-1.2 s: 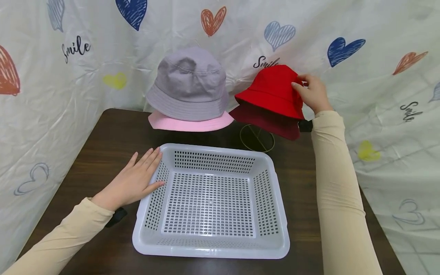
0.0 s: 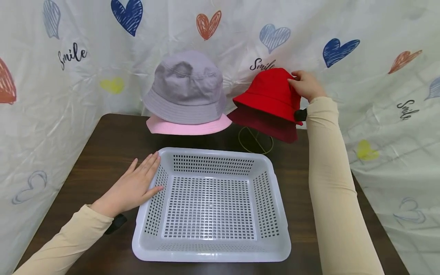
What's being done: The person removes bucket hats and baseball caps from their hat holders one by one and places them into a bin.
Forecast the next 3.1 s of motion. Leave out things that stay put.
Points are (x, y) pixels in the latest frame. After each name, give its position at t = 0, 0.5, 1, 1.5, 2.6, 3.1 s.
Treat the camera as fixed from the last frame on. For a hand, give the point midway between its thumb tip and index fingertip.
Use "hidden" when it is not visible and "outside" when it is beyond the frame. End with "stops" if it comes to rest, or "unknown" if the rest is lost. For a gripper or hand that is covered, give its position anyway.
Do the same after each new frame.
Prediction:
bright red bucket hat: (271, 94) (273, 94) (275, 88) (273, 97) (283, 81) (262, 103)
right hand: (297, 74) (301, 74) (309, 63) (292, 70) (314, 44) (306, 61)

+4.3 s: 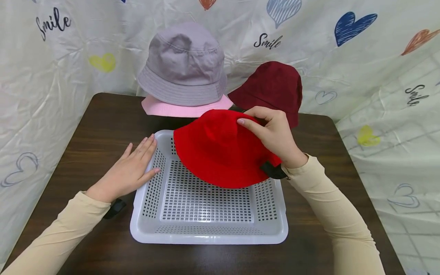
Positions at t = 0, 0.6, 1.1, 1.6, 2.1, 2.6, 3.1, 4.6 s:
bright red bucket hat: (223, 148) (212, 191) (209, 189) (209, 190) (209, 185) (214, 156) (208, 183) (210, 201)
right hand: (245, 123) (228, 208) (222, 194) (221, 196) (230, 176) (233, 153) (215, 193) (217, 228)

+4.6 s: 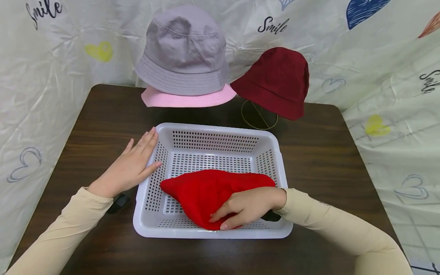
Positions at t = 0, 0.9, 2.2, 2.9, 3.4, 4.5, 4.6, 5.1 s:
bright red bucket hat: (213, 196) (208, 195) (207, 183) (211, 178) (213, 175) (211, 178) stops
right hand: (220, 223) (236, 193) (218, 188) unknown

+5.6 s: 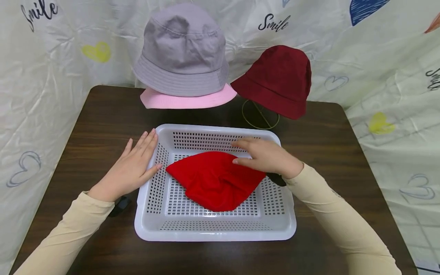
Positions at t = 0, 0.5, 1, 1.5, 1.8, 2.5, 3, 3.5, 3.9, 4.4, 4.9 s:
maroon bucket hat: (277, 81) (277, 81) (277, 81) (277, 81) (276, 82) (275, 79) (275, 79) (274, 76) (274, 72) (278, 68) (283, 65)
right hand: (240, 153) (299, 56) (305, 44) (303, 48) (299, 49) (296, 50) (295, 48) (298, 45) (302, 43) (308, 38) (319, 39)

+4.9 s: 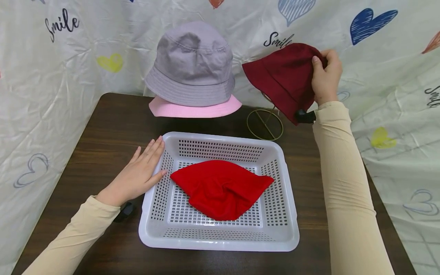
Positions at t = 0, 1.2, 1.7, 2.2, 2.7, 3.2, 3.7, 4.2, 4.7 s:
maroon bucket hat: (287, 79) (302, 86) (309, 81) (314, 84) (313, 92) (310, 94) (322, 87) (330, 85) (309, 100)
right hand: (321, 55) (338, 63) (352, 56) (359, 55) (345, 66) (337, 71) (359, 54) (373, 51) (353, 72)

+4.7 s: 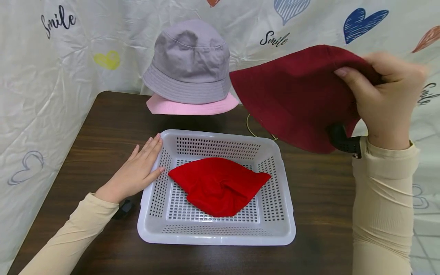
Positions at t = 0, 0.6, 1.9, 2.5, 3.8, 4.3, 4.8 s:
maroon bucket hat: (304, 96) (236, 146) (217, 169) (214, 165) (214, 173) (218, 189) (216, 183)
right hand: (346, 69) (251, 122) (217, 184) (237, 165) (231, 169) (234, 213) (231, 209)

